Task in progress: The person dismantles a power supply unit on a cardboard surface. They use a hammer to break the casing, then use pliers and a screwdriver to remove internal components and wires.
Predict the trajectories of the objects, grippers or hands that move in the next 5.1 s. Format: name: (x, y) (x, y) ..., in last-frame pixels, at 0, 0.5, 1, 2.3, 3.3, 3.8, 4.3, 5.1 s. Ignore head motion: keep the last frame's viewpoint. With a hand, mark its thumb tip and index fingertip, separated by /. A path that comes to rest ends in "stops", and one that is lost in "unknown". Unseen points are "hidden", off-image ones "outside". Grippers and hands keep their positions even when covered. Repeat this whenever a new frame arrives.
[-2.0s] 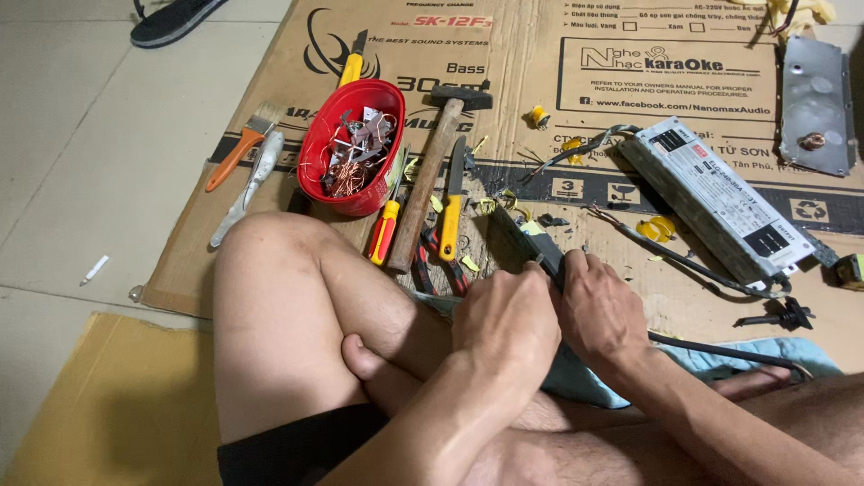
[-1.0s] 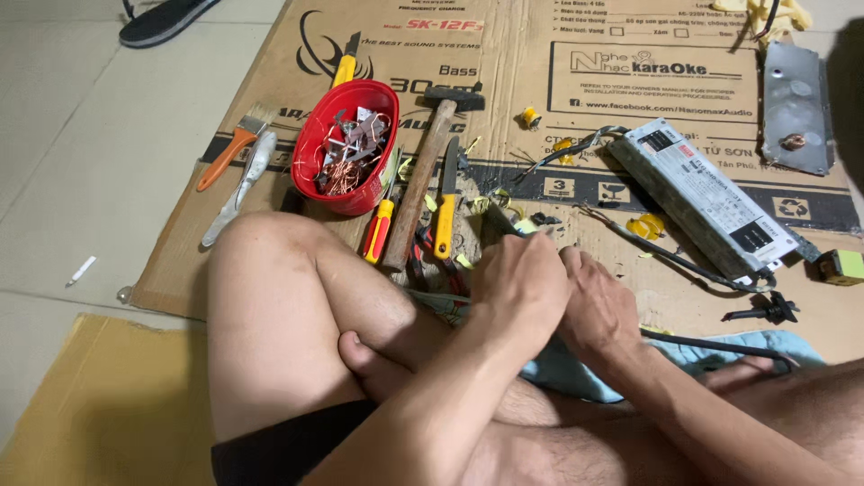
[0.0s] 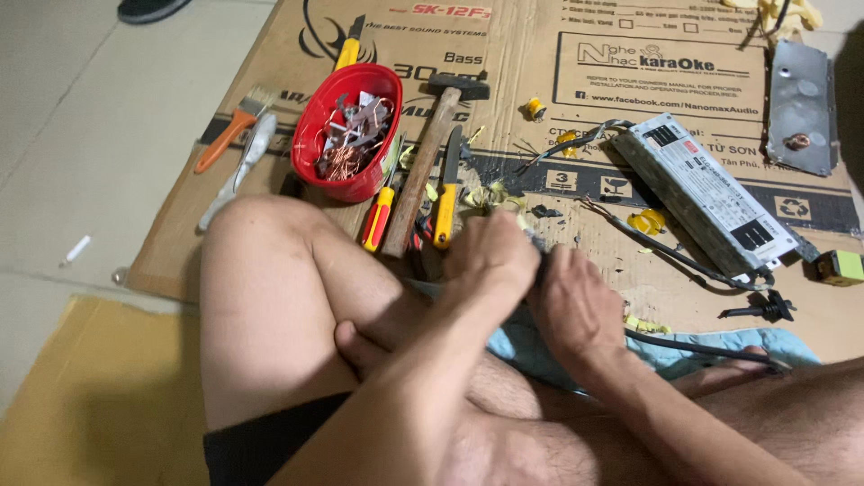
power supply circuit board with black cable: (539, 251) (524, 243) (545, 232) (551, 227) (543, 224) (549, 227) (548, 225) (551, 239)
left hand: (510, 218)/(507, 218) (521, 293)/(518, 272) (528, 263)/(534, 245) (536, 247)/(545, 248) (562, 245)/(534, 240) (533, 252)/(537, 236) (528, 232)/(543, 241) (535, 261)/(540, 251)
right hand: (539, 282)/(554, 275) (540, 277)/(554, 274) (539, 254)/(562, 269) (532, 242)/(556, 261) (526, 283)/(549, 263) (533, 247)/(557, 260) (534, 246)/(559, 251) (533, 266)/(562, 267)

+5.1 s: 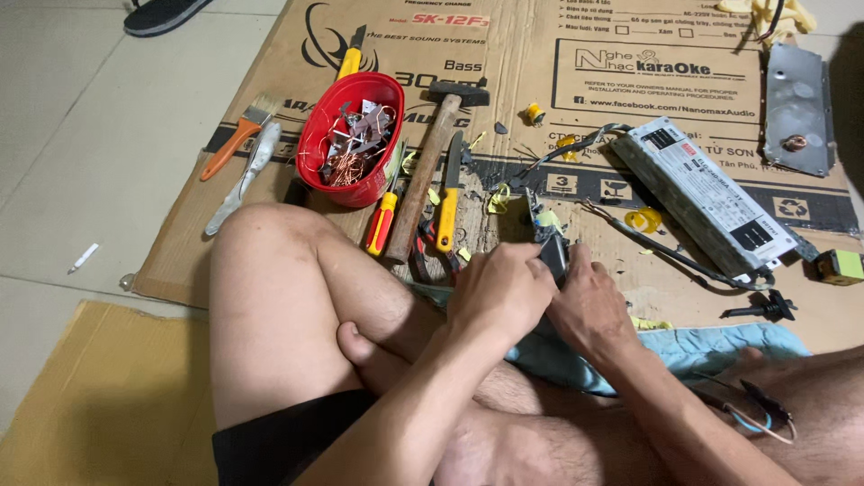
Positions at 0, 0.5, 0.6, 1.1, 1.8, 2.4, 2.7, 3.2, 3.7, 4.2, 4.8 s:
power supply circuit board with black cable: (552, 243) (549, 243) (542, 246) (545, 253) (534, 257) (552, 249) (553, 250) (568, 250) (555, 247) stops
thin metal prying screwdriver: (544, 244) (536, 241) (516, 249) hidden hidden (517, 229) (525, 227) (522, 226) stops
left hand: (536, 264)/(541, 255) (529, 266)/(542, 259) (504, 265)/(511, 263) (522, 267)/(524, 283) (509, 285)/(509, 297) (506, 249)/(514, 245) (509, 241)/(516, 248) (537, 241)/(540, 252) (516, 234)/(527, 247) (508, 205)/(498, 225) (507, 211)/(496, 223)
right hand: (534, 270)/(564, 271) (535, 276)/(566, 269) (533, 283)/(572, 268) (535, 293)/(593, 267) (572, 287)/(581, 270) (566, 288)/(595, 239) (568, 284)/(593, 239) (567, 291)/(585, 246) (560, 288)/(589, 251) (556, 287)/(584, 244) (557, 290)/(584, 242)

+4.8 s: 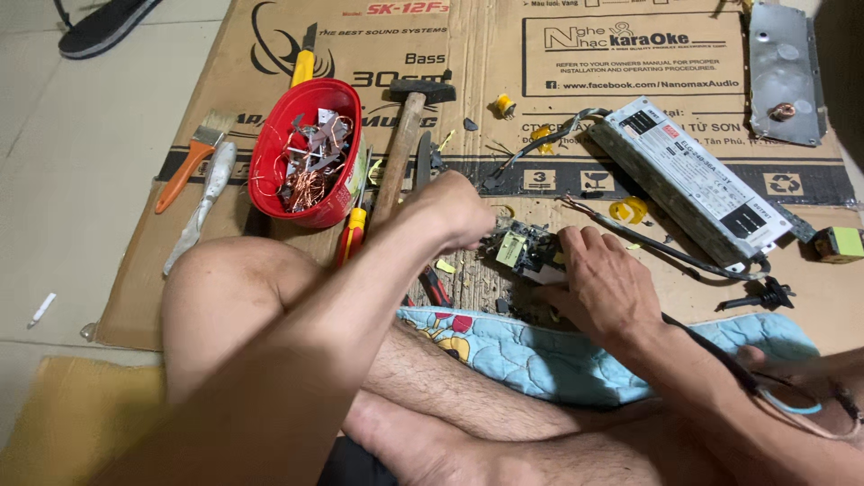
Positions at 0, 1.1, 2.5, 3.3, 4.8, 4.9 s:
power supply circuit board with black cable: (535, 251) (531, 254) (521, 277) stops
thin metal prying screwdriver: (491, 235) (478, 251) (458, 270) (476, 256) (483, 254) (483, 255)
left hand: (480, 220)/(471, 233) (463, 262)/(477, 267) (436, 276)/(452, 292) (457, 251)/(472, 251) stops
right hand: (542, 296)/(566, 242) (547, 294)/(562, 239) (523, 305)/(552, 236) (515, 294)/(543, 236) stops

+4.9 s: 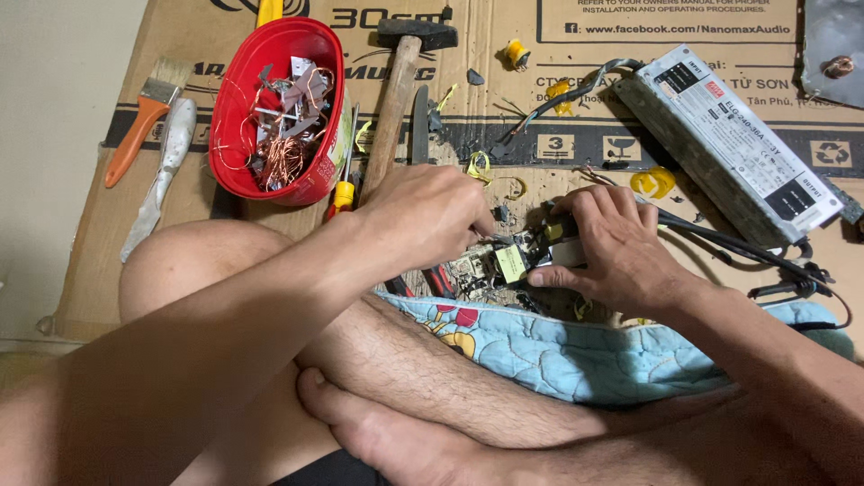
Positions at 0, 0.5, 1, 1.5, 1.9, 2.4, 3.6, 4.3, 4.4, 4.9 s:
power supply circuit board with black cable: (532, 257) (528, 253) (533, 252) (531, 252) (532, 252) (531, 250) (530, 251) (532, 249) (533, 249) (561, 200)
thin metal prying screwdriver: (495, 239) (497, 243) (496, 244) (496, 245) (499, 249) (499, 247) (504, 246) (494, 248) (486, 253) (497, 210)
left hand: (467, 233)/(483, 235) (477, 240)/(499, 245) (465, 256)/(482, 260) (478, 241)/(495, 238) (483, 256)/(486, 250) (485, 253)/(488, 245) (489, 254)/(490, 254) (485, 240)/(487, 237) (484, 240)/(481, 237) (476, 241)/(497, 235)
right hand: (529, 282)/(559, 215) (526, 278)/(558, 211) (528, 278)/(560, 214) (528, 277)/(559, 212) (528, 273)/(560, 211) (529, 275)/(560, 210) (526, 276)/(559, 210) (526, 275)/(559, 209) (528, 277)/(559, 210) (565, 253)/(614, 194)

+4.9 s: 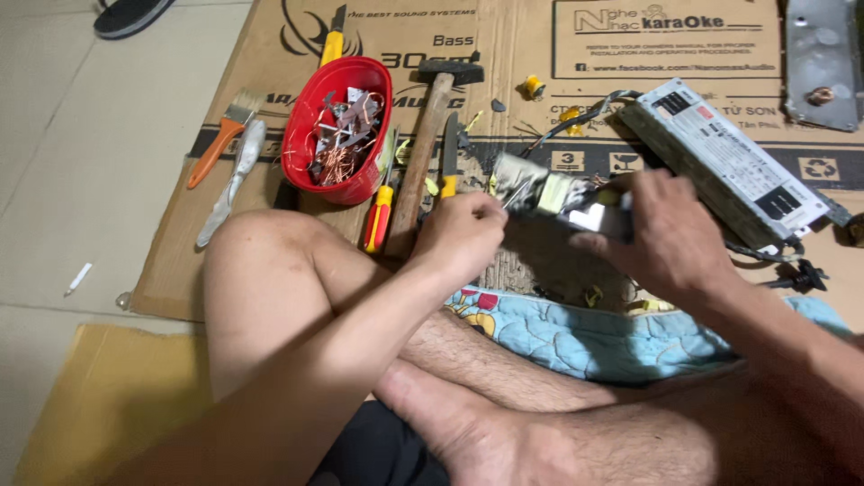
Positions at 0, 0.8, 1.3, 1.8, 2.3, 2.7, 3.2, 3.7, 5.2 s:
power supply circuit board with black cable: (570, 201) (569, 237) (565, 239) (574, 240) (558, 235) (572, 232) (562, 247) (566, 244) (568, 236)
left hand: (496, 224)/(513, 221) (523, 271)/(535, 272) (520, 270)/(526, 274) (543, 261)/(540, 269) (566, 283)/(562, 281) (571, 269)/(560, 260) (542, 282)/(538, 276) (526, 242)/(526, 245) (544, 238)/(548, 250)
right hand: (574, 245)/(615, 196) (563, 273)/(605, 221) (566, 280)/(607, 229) (567, 283)/(602, 234) (587, 279)/(604, 244) (576, 270)/(613, 256) (585, 289)/(602, 261) (557, 289)/(597, 258) (554, 278)/(592, 249)

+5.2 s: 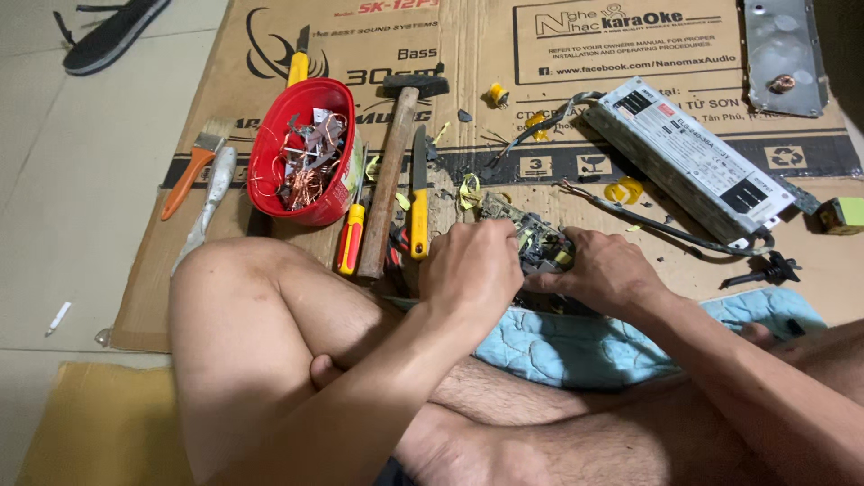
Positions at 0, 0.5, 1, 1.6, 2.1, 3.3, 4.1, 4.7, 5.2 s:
power supply circuit board with black cable: (540, 243) (538, 244) (537, 260) (530, 254) (537, 254) (520, 249) (523, 246) (525, 243) (518, 254)
left hand: (508, 249)/(515, 260) (500, 259)/(515, 262) (519, 258)/(526, 257) (488, 234)/(493, 240) (502, 251)/(512, 257) (481, 250)/(491, 255) (473, 258)/(487, 260) (484, 254)/(488, 267) (466, 235)/(480, 241)

